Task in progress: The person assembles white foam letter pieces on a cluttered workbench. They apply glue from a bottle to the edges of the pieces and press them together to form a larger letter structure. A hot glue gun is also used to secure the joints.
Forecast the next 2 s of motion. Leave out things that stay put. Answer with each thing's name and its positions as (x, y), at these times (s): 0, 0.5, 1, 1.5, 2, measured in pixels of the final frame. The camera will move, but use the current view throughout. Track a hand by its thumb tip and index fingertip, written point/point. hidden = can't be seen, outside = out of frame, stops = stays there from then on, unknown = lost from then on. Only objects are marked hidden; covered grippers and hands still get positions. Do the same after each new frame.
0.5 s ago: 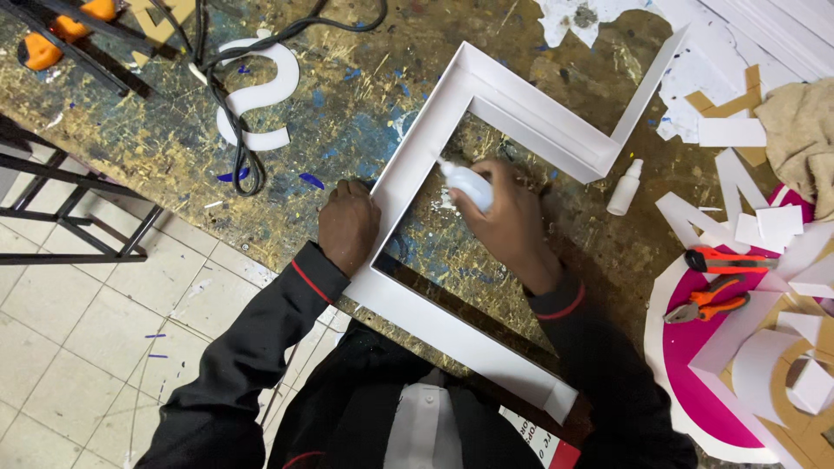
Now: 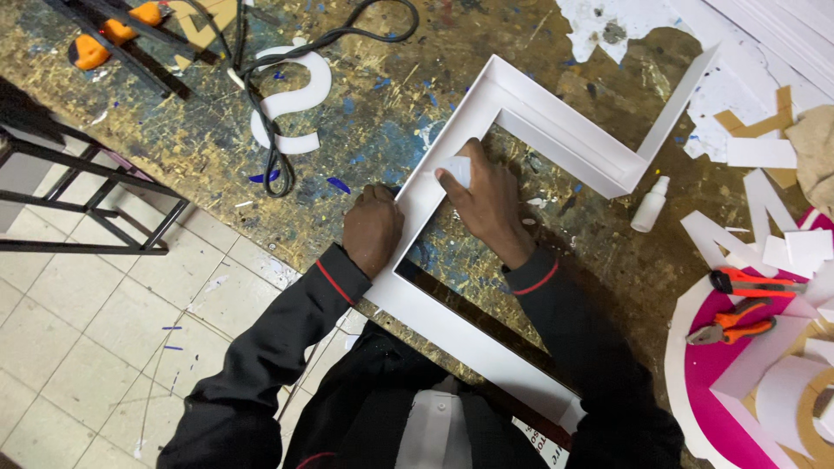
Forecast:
white plastic glue bottle with thin nozzle: (455, 172) (443, 193) (478, 187) (551, 197) hidden
right hand: (440, 172)/(459, 161) (434, 191)/(448, 188) (465, 183)/(476, 180) (543, 231)/(574, 221) (395, 170)/(390, 159)

